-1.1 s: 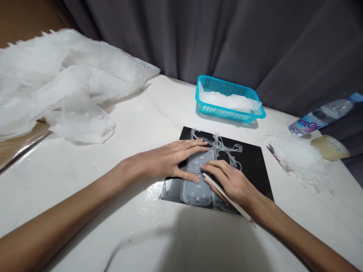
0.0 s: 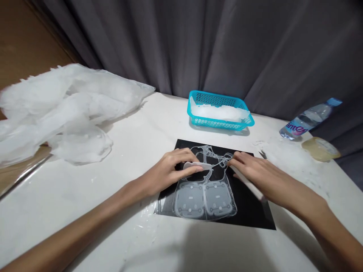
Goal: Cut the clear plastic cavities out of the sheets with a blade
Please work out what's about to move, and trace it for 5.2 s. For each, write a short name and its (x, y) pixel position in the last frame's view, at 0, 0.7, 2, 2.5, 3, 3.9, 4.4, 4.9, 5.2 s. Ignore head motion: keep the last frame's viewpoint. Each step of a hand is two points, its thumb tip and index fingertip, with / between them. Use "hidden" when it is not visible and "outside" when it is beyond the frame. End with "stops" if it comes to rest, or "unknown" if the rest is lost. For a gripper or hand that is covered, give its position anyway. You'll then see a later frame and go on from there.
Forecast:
white-handled craft blade: (246, 181) (246, 190) (246, 190) (246, 190) (246, 190) (246, 190) (246, 190) (252, 181) (257, 185)
clear molded plastic sheet: (205, 186) (205, 189) (210, 183) (210, 185) (209, 182) (209, 182) (207, 178) (207, 173) (207, 171)
clear plastic cavity piece: (197, 166) (194, 170) (190, 158) (187, 172) (187, 160) (204, 163) (231, 108) hidden hidden
clear plastic cavity piece: (219, 199) (219, 199) (219, 199) (219, 199) (219, 199) (219, 199) (222, 191) (220, 184) (221, 182)
left hand: (202, 168)/(201, 170) (202, 161)/(198, 164) (197, 149)/(187, 150) (197, 160)/(192, 165) (197, 150)/(192, 154) (196, 155)/(196, 158) (208, 194)/(213, 176) (208, 183)/(208, 166) (212, 199)/(218, 194)
right hand: (241, 170)/(231, 171) (210, 172)/(204, 173) (210, 168)/(202, 151) (204, 174)/(205, 178) (218, 151)/(214, 145) (211, 163)/(211, 165) (229, 100)/(228, 104) (238, 176)/(229, 155) (239, 181)/(228, 158)

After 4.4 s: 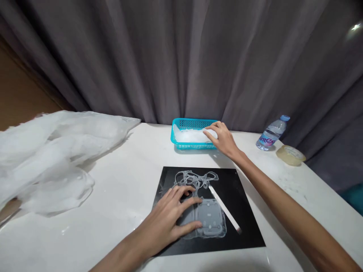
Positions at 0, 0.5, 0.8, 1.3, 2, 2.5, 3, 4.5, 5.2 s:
white-handled craft blade: (225, 210) (231, 203) (236, 206) (241, 201) (245, 227) (245, 229) (245, 235) (251, 240) (248, 238)
clear molded plastic sheet: (196, 206) (196, 200) (196, 199) (198, 197) (197, 195) stops
clear plastic cavity piece: (210, 218) (209, 210) (209, 208) (211, 206) stops
left hand: (200, 224)/(203, 202) (198, 211)/(197, 192) (203, 229)/(209, 222) (204, 260)/(218, 223) (199, 243)/(215, 224) (202, 247)/(217, 225) stops
right hand: (207, 129)/(207, 131) (226, 198)/(216, 177) (228, 202)/(214, 181) (238, 199)/(238, 191) (223, 225)/(218, 223) (223, 228)/(219, 227) (222, 229)/(216, 229) (225, 228)/(220, 229) (224, 226)/(220, 228)

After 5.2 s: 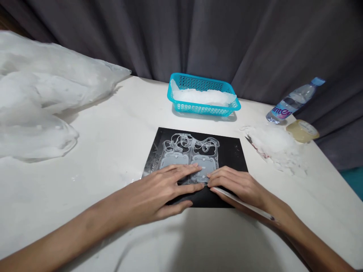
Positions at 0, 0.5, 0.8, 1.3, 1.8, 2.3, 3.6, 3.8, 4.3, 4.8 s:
white-handled craft blade: (242, 202) (246, 221) (247, 169) (247, 187) (242, 178) (238, 163) stops
clear molded plastic sheet: (189, 156) (189, 156) (193, 154) (194, 150) (193, 153) stops
clear plastic cavity piece: (203, 168) (203, 167) (196, 163) (205, 161) (209, 163) (209, 158) (206, 168) stops
left hand: (188, 203)/(206, 188) (188, 203)/(203, 188) (188, 202)/(205, 187) (203, 174)/(205, 166) (200, 175)/(204, 174) (203, 180)/(208, 179) (204, 166)/(202, 175) (204, 168)/(202, 175) (205, 166)/(201, 171) (202, 168)/(201, 174)
right hand: (215, 188)/(209, 189) (214, 192)/(203, 181) (227, 150)/(218, 143) (217, 179)/(207, 172) (246, 164)/(229, 159) (215, 169)/(215, 172) (208, 172)/(209, 172) (208, 173)/(208, 174) (209, 174)/(211, 175) (211, 178)/(211, 178)

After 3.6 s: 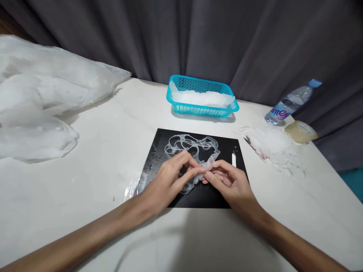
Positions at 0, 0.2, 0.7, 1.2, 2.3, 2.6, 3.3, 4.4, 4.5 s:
clear plastic cavity piece: (204, 168) (205, 168) (204, 170) (203, 170) (207, 170) (202, 177) (190, 177) (205, 183) (204, 184)
left hand: (202, 167)/(200, 175) (202, 169)/(200, 176) (203, 167)/(200, 172) (200, 169)/(199, 175) (201, 176)/(200, 181) (208, 186)/(203, 184) (188, 171)/(185, 178) (208, 178)/(202, 182) (203, 179)/(198, 184)
right hand: (206, 173)/(207, 173) (206, 174)/(206, 175) (207, 175)/(209, 176) (208, 179)/(209, 179) (211, 175)/(213, 173) (208, 175)/(210, 182) (226, 169)/(229, 175) (213, 173)/(211, 179) (222, 160)/(223, 169)

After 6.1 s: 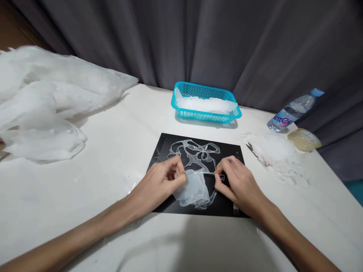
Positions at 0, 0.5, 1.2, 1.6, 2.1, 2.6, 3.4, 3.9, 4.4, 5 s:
clear molded plastic sheet: (196, 162) (197, 159) (195, 158) (195, 158) (197, 159) (199, 161) (198, 158) (205, 157) (208, 155) (210, 155)
clear plastic cavity piece: (191, 187) (193, 184) (191, 182) (192, 182) (191, 186) (189, 186) (191, 189) (186, 243) (193, 190) (271, 146)
left hand: (182, 175)/(178, 180) (191, 166)/(184, 174) (203, 178)/(192, 177) (206, 185)/(192, 178) (206, 192)/(197, 184) (204, 185)/(196, 185) (205, 183)/(201, 188) (198, 256)/(187, 254) (205, 180)/(201, 185) (205, 176)/(215, 164)
right hand: (219, 173)/(217, 178) (207, 191)/(211, 171) (206, 192)/(207, 192) (209, 188)/(209, 192) (219, 179)/(219, 186) (226, 176)/(222, 171) (215, 181)/(205, 174) (228, 157)/(230, 163) (205, 188)/(205, 174) (263, 146)/(265, 143)

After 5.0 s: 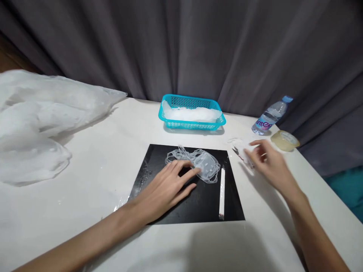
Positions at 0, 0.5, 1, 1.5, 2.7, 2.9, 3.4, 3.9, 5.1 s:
white-handled craft blade: (222, 193) (237, 184) (204, 212) (203, 216) (221, 203) (218, 202) (215, 204) (213, 212) (215, 212)
clear molded plastic sheet: (197, 164) (195, 167) (183, 186) (181, 172) (183, 176) stops
left hand: (194, 185)/(202, 172) (189, 186)/(195, 190) (186, 174)/(183, 169) (181, 165)/(189, 156) (181, 206)/(192, 188) (180, 203)/(191, 188) stops
right hand: (246, 151)/(249, 147) (233, 171)/(221, 163) (196, 202)/(196, 200) (193, 204)/(196, 207) (199, 195)/(184, 192) (190, 205)/(186, 203) (189, 203)/(187, 207) (188, 204)/(183, 208) (189, 204)/(187, 207)

